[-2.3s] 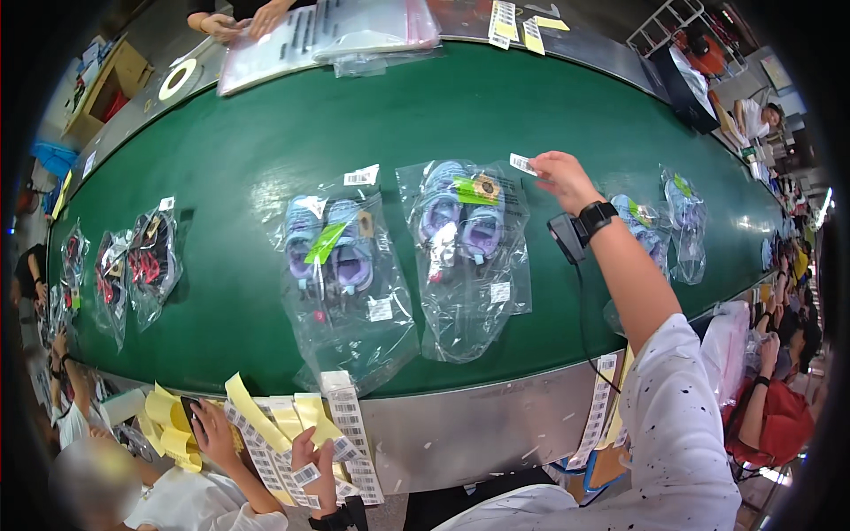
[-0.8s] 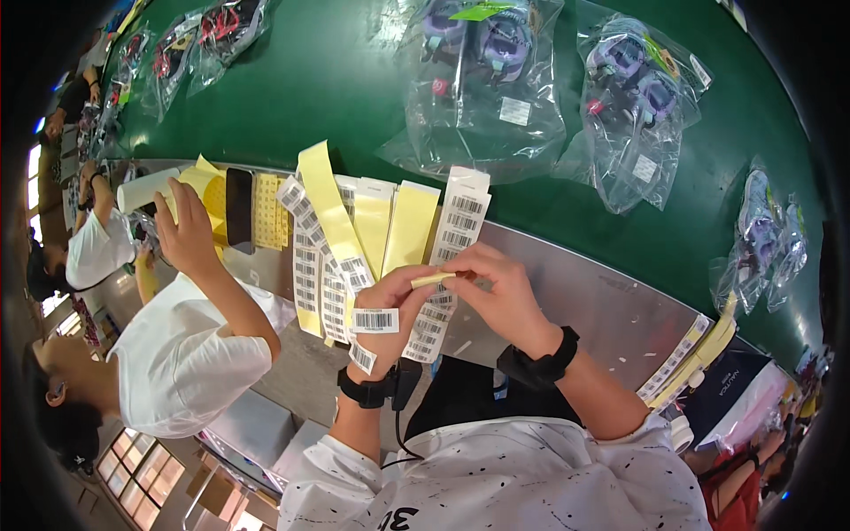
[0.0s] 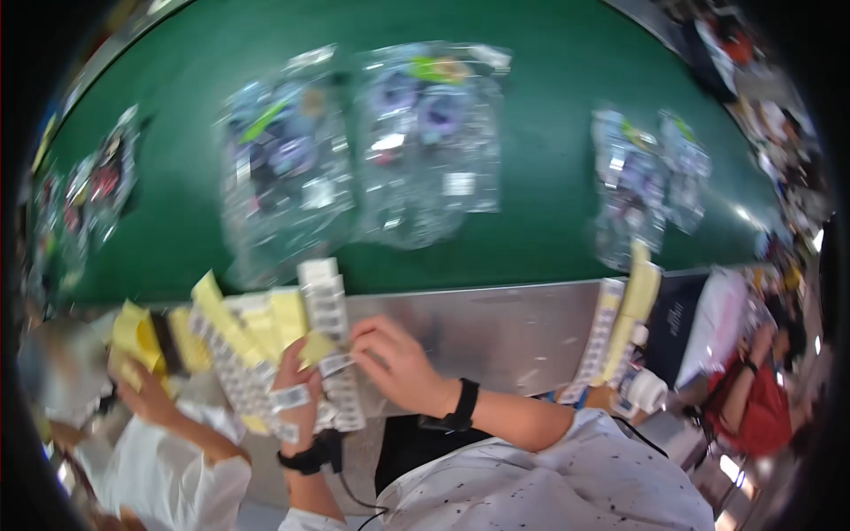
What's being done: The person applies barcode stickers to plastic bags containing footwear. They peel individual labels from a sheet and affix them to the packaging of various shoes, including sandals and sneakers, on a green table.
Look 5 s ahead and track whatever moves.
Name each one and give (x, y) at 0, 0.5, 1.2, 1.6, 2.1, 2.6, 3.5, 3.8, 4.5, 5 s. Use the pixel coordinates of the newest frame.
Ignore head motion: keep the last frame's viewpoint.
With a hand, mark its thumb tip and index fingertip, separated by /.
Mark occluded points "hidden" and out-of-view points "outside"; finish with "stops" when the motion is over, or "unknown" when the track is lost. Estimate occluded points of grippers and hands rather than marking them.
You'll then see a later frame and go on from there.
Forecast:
bagged black and red shoes: hidden hidden hidden (216, 365) (216, 365) (278, 426) (507, 346) (502, 350) (500, 343) (507, 341)
yellow-backed barcode label strip: (303, 332) (299, 340) (295, 334) (290, 319) (305, 337) stops
white barcode sticker: (336, 361) (708, 141) (655, 126) hidden hidden hidden (606, 116) stops
white barcode sticker: hidden hidden hidden (218, 336) (218, 336) (311, 357) (493, 264) (492, 271) (497, 269) (499, 266)
left hand: (320, 374)/(305, 340) (313, 349)/(305, 333) (331, 348)/(325, 330) (319, 345)/(297, 322) (248, 409)/(228, 396) (250, 426)/(227, 397) (491, 290)/(490, 277) (486, 288)/(486, 281) (471, 297)/(479, 292) (489, 284)/(489, 276)
right hand: (362, 357)/(362, 349) (691, 150)/(688, 149) (650, 132)/(652, 134) (665, 110)/(672, 87) (267, 341)/(290, 335) (350, 401)/(332, 369) (500, 287)/(490, 278) (505, 291)/(490, 283) (510, 292)/(501, 278) (505, 280)/(502, 276)

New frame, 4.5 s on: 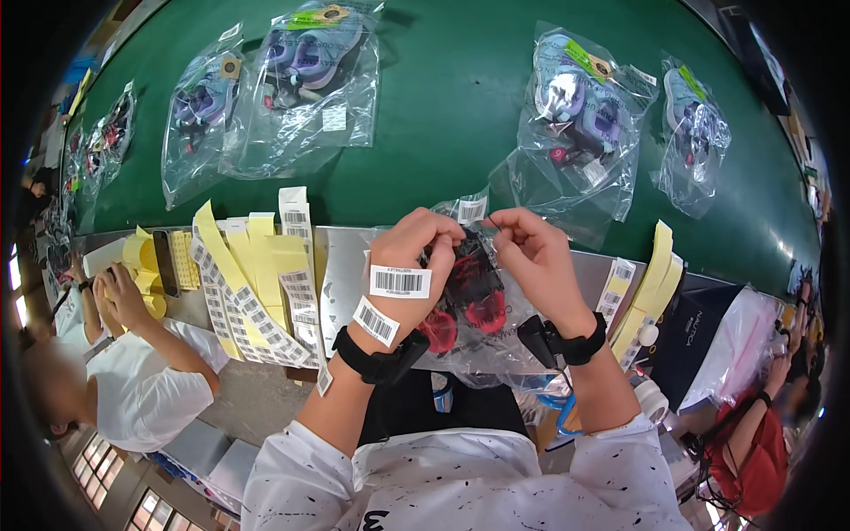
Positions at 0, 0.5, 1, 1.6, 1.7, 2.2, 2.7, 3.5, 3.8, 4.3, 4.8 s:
bagged black and red shoes: (465, 295) (473, 295) (478, 299) (478, 299) (480, 300) (480, 289) (484, 287) (483, 267) stops
white barcode sticker: (471, 210) (474, 207) (485, 206) (468, 201) (466, 200) (452, 196) (461, 232) (481, 277) (471, 269) (396, 355) hidden
left hand: (442, 237)/(453, 234) (468, 227)/(469, 218) (464, 220)/(467, 213) (493, 223)/(491, 217) (493, 224)/(493, 219) (434, 176)/(436, 192) (445, 209)/(452, 218) (439, 258)/(449, 244) (466, 300)/(468, 282) (413, 352)/(412, 345) (314, 402)/(310, 400)
right hand: (495, 242)/(488, 225) (489, 228)/(488, 222) (496, 229)/(494, 226) (504, 232)/(495, 233) (505, 233)/(497, 237) (531, 237)/(524, 240) (543, 234)/(537, 233) (489, 277)/(483, 276) (483, 273)/(479, 270) (447, 330)/(432, 316) (443, 380)/(435, 373)

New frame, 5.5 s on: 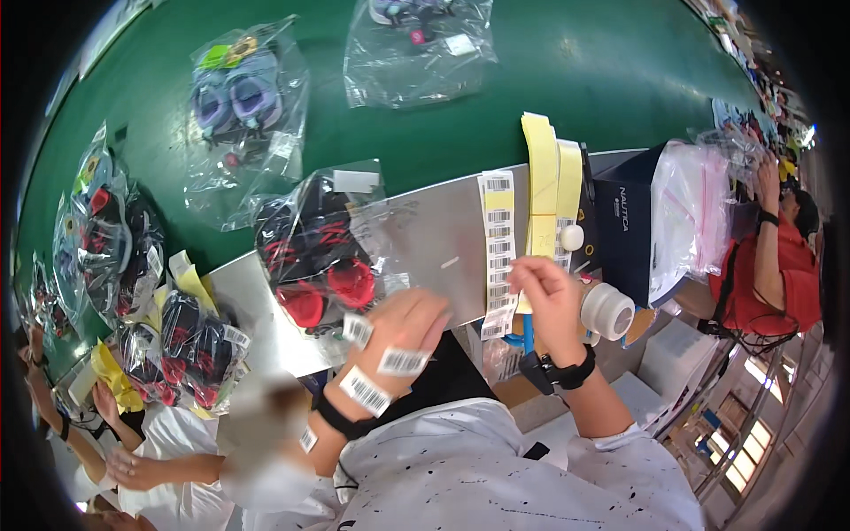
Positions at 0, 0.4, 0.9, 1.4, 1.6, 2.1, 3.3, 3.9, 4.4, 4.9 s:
white barcode sticker: hidden hidden (501, 212) (512, 222) (543, 187) (352, 194) (354, 181) stops
left hand: (439, 320)/(440, 308) (464, 272)/(467, 254) (495, 225)/(507, 188) (502, 231)/(509, 187) (508, 230)/(513, 183) (365, 283)/(354, 233) (382, 289)/(368, 235) stops
right hand: (515, 272)/(508, 265) (504, 265)/(497, 258) (516, 212)/(514, 202) (527, 222)/(530, 216) (555, 203)/(558, 200) (378, 186)/(387, 181) (382, 174)/(390, 179) (383, 170)/(387, 173) (386, 170)/(390, 173) (387, 178)/(391, 178)

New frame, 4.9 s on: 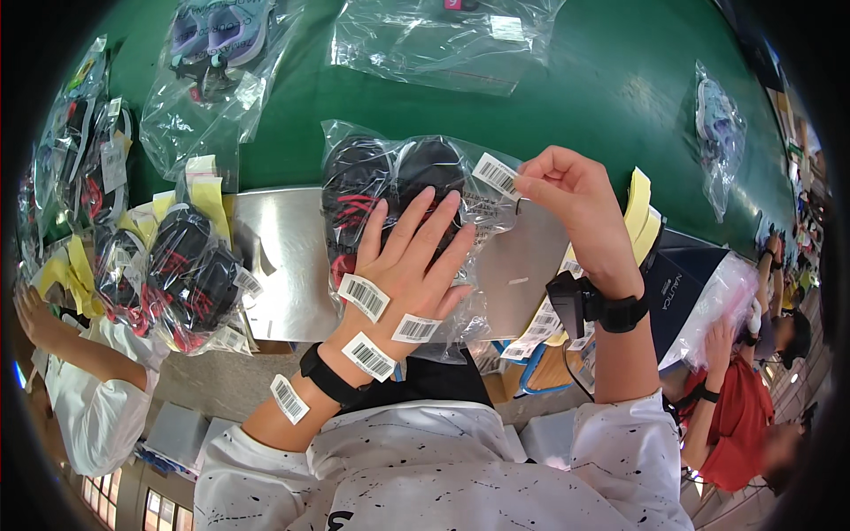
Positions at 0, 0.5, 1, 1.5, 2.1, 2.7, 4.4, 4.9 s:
bagged black and red shoes: (401, 226) (418, 241) (412, 248) (406, 238) (542, 125) outside stops
bagged black and red shoes: (193, 276) (193, 276) (193, 276) (193, 276) (193, 276) (193, 276) (212, 266) (203, 260)
bagged black and red shoes: hidden hidden hidden hidden (45, 185) (60, 151) (518, 229) (518, 229)
yellow-backed barcode label strip: hidden hidden hidden hidden (222, 197) (222, 197) (222, 197) (251, 201)
white barcode sticker: (498, 175) (490, 174) (489, 174) (481, 168) (437, 64) outside stops
left hand: (453, 289)/(470, 229) (443, 163)/(457, 121) (476, 166)/(458, 154) (388, 148)/(378, 118) (85, 217)/(78, 210) (84, 152)/(58, 150) (225, 292)/(208, 236) (187, 267)/(160, 239)
right hand: (520, 180)/(523, 181) (511, 178)/(517, 182) (508, 179)/(515, 175) (438, 332)/(419, 302) (577, 183)/(570, 173) (123, 134)/(125, 115) (361, 201)/(351, 167) (282, 182)/(303, 179)

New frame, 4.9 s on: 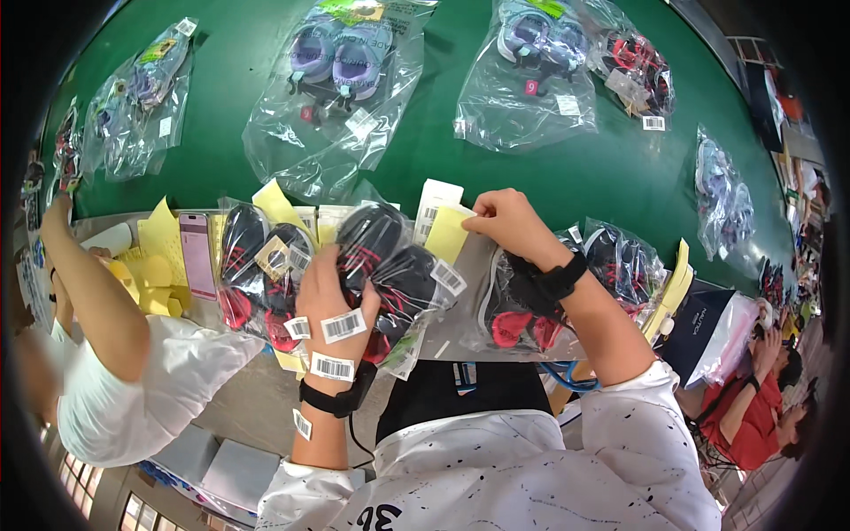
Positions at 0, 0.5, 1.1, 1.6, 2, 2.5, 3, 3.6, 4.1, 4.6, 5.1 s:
bagged black and red shoes: (392, 279) (363, 278) stops
bagged blue and purple shoes: (534, 66) (534, 66) (534, 66) (534, 66) (534, 66) (490, 34) outside stops
yellow-backed barcode label strip: (448, 234) (487, 264) (459, 257) (452, 254) (455, 263) stops
white barcode sticker: hidden hidden hidden (465, 281) (477, 304) (560, 92) outside outside outside outside outside
left hand: (363, 283)/(335, 247) (447, 285)/(455, 262) (454, 273)/(456, 259) (449, 263)/(449, 259) (437, 252)/(449, 261) (445, 263)/(450, 261) (447, 269)/(448, 260) (447, 274)/(450, 263) stops
right hand: (469, 224)/(483, 225) (509, 259)/(519, 253) (488, 269)/(487, 254) (481, 289)/(481, 281) (488, 321)/(488, 309) (452, 32)/outside (568, 15)/outside outside (460, 10)/outside outside outside

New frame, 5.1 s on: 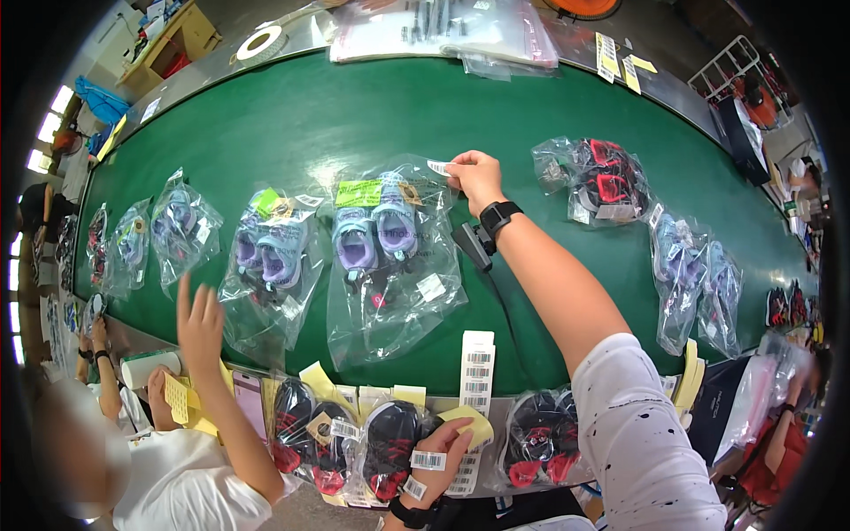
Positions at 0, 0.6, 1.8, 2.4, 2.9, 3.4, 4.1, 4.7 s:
yellow-backed barcode label strip: (469, 425) (464, 414) (447, 408) (446, 414) (451, 415) (439, 414) (443, 416) (452, 407)
white barcode sticker: (440, 167) hidden (393, 183) (393, 183) (393, 183) (393, 183) (393, 183) hidden
white barcode sticker: hidden hidden hidden hidden hidden (691, 217) (647, 219) hidden
left hand: (467, 435)/(468, 421) (457, 443)/(460, 429) (466, 440)/(467, 425) (450, 444)/(451, 430) (411, 424)/(435, 428) (420, 425)/(438, 427) (427, 430)/(441, 430) (466, 440)/(467, 420)
right hand: (446, 168)/(451, 157) (500, 402)/(496, 393) (485, 422)/(480, 414) (471, 436)/(476, 431) (478, 458)/(481, 453) (691, 225)/(692, 229) (654, 222)/(650, 215) (524, 416)/(517, 407)

